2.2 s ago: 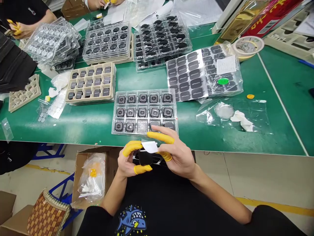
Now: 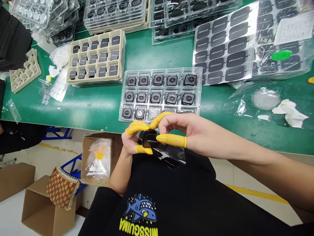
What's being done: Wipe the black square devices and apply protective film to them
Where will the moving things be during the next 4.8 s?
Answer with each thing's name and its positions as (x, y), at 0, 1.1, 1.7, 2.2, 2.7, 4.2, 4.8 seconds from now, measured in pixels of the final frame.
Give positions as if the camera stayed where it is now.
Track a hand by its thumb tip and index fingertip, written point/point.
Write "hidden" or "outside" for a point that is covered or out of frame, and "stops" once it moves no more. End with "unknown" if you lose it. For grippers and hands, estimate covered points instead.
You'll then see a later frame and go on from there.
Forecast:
small clear sheet of black films: (168, 153) (168, 154) (168, 154) (171, 148) (170, 160) (163, 157) (164, 157)
left hand: (150, 160)/(146, 129) (149, 162)/(146, 129) (147, 161)/(145, 130) (147, 159)/(143, 128) (149, 157)/(144, 131) (148, 153)/(143, 130) (151, 152)/(144, 131)
right hand: (152, 139)/(163, 141) (152, 139)/(163, 141) (154, 139)/(162, 140) (159, 130)/(157, 126) (149, 145)/(152, 135) (149, 132)/(150, 135) (149, 134)/(148, 133)

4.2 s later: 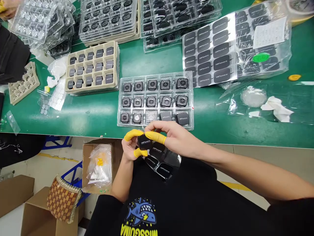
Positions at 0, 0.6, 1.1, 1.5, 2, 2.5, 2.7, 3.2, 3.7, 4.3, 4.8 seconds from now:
black square device: (145, 142) (145, 142) (146, 141) (147, 139) (147, 134) (150, 118) stops
black square device: (137, 119) (137, 119) (137, 119) (137, 119) (137, 119) (137, 119) (137, 119) (136, 116) (133, 137) (135, 145) (150, 155)
small clear sheet of black films: (161, 161) (162, 160) (162, 159) (163, 162) (158, 154) (125, 139) (123, 138) (108, 136) (116, 137) (136, 138) (142, 154)
black protective film: (145, 142) (145, 142) (146, 141) (147, 139) (147, 134) (150, 118) stops
left hand: (147, 157)/(141, 135) (149, 156)/(142, 135) (150, 154)/(143, 135) (148, 153)/(142, 132) (150, 144)/(142, 127) (116, 139)/(108, 135) (114, 139)/(105, 134) (101, 139)/(97, 140) (120, 146)/(120, 140) (134, 152)/(138, 142) (153, 169)/(149, 140)
right hand: (146, 137)/(147, 139) (146, 139)/(145, 138) (148, 137)/(147, 138) (145, 137)/(148, 137) (146, 127)/(149, 130) (150, 115)/(150, 117) (152, 111)/(153, 110) (137, 117)/(137, 115) (131, 137)/(131, 132) (139, 142)/(139, 143) (145, 149)/(150, 147)

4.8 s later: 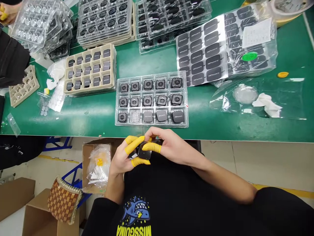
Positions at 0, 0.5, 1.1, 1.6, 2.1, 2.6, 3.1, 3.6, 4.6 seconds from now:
black square device: (145, 151) (145, 150) (145, 146) (126, 142) (127, 142) (143, 140) (147, 139) (149, 139) (144, 138)
small clear sheet of black films: (137, 151) hidden hidden (136, 133) (135, 134) (154, 132) (158, 131) (158, 131) (156, 130)
white wiping cloth: (267, 105) (267, 105) (267, 105) (274, 102) (280, 98) (288, 95) (146, 146) (148, 142) (154, 142)
left hand: (149, 165)/(144, 137) (153, 161)/(146, 138) (153, 152)/(145, 136) (133, 146)/(120, 133) (133, 149)/(121, 133) (151, 153)/(142, 129) (153, 150)/(147, 130) (157, 155)/(153, 131) (148, 156)/(145, 130)
right hand: (140, 145)/(146, 144) (145, 143)/(147, 144) (147, 140)/(148, 143) (248, 91)/(256, 94) (258, 84)/(271, 77) (271, 93)/(283, 96) (159, 148)/(142, 148) (158, 145)/(144, 146) (163, 144)/(153, 144)

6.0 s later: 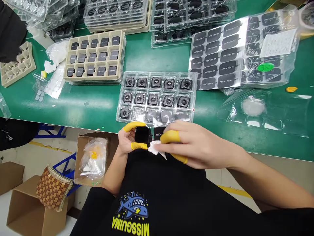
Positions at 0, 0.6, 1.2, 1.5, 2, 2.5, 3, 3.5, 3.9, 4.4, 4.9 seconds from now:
small clear sheet of black films: (158, 131) (158, 126) (160, 130) (161, 131) (164, 132) (161, 135) (158, 130) (159, 133) (161, 133) (157, 134) (164, 134)
black protective film: hidden hidden hidden hidden hidden hidden hidden hidden hidden (158, 133) (165, 131)
white wiping cloth: (156, 148) (150, 136) (148, 146) (149, 131) (152, 148) (168, 128) (148, 140) (160, 133) (152, 149) (244, 97) (296, 112)
left hand: (148, 152)/(143, 125) (151, 157)/(148, 127) (151, 153)/(149, 130) (151, 153)/(148, 127) (149, 157)/(148, 127) (149, 156)/(145, 126) (151, 158)/(148, 128) (149, 154)/(145, 125) (149, 156)/(145, 127) (144, 156)/(140, 127) (146, 159)/(144, 129)
right hand: (168, 148)/(154, 149) (164, 140)/(150, 138) (158, 147)/(150, 148) (162, 135)/(151, 135) (163, 151)/(151, 149) (182, 133)/(166, 130) (161, 141)/(150, 138) (172, 136)/(161, 133) (165, 150)/(151, 151) (245, 99)/(251, 90) (266, 105)/(290, 93)

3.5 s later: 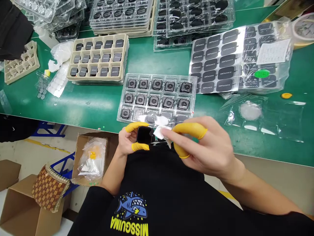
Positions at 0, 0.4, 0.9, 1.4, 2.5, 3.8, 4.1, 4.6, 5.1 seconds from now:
black square device: (144, 136) (144, 137) (139, 136) (144, 138) (155, 142) (148, 144) (149, 146) (148, 143) (153, 143)
small clear sheet of black films: (159, 132) (161, 133) (158, 134) (164, 134) (167, 135) (163, 135) (164, 135) (163, 134) (167, 135)
black protective film: hidden hidden (159, 133) (165, 131) (167, 134) (167, 133) (169, 132) (165, 129) (169, 131)
white wiping cloth: (160, 132) (152, 147) (242, 101) (280, 118) stops
left hand: (149, 153)/(146, 125) (149, 154)/(146, 127) (144, 155)/(140, 126) (146, 157)/(145, 128) (160, 159)/(157, 132) (154, 156)/(152, 135) (153, 161)/(154, 136) (154, 158)/(153, 133) (159, 155)/(157, 134)
right hand: (172, 136)/(162, 133) (165, 149)/(152, 149) (242, 103)/(248, 95) (262, 109)/(285, 98) (164, 138)/(169, 125) (171, 139)/(174, 130) (172, 136)/(173, 138) (171, 133)/(169, 140) (171, 128)/(168, 118)

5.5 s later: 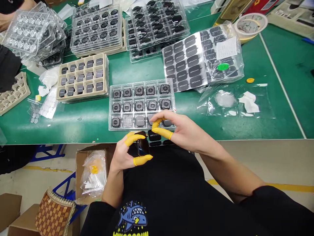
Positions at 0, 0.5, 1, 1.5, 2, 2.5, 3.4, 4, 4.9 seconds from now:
black square device: (142, 147) (133, 143) (137, 138) (136, 141) (136, 140) (135, 138) (139, 141) (132, 140) (128, 123)
small clear sheet of black films: (152, 138) (144, 142) (154, 141) (151, 146) (150, 146) (149, 144) (154, 156) (145, 154) (118, 149)
black protective film: (154, 134) (152, 142) (143, 137) (135, 141) (133, 141) (133, 139) (139, 141) (132, 140) (128, 123)
left hand: (151, 158)/(144, 138) (138, 157)/(136, 135) (144, 155)/(136, 129) (146, 157)/(134, 130) (145, 156)/(133, 130) (144, 154)/(132, 129) (144, 153)/(138, 131) (139, 149)/(130, 131) (110, 141)/(103, 135)
right hand: (155, 129)/(150, 124) (162, 146)/(159, 150) (149, 130)/(150, 125) (138, 135)/(137, 132) (136, 134)/(136, 133) (141, 132)/(133, 128) (136, 135)/(140, 137) (127, 139)/(131, 136) (126, 119)/(127, 121)

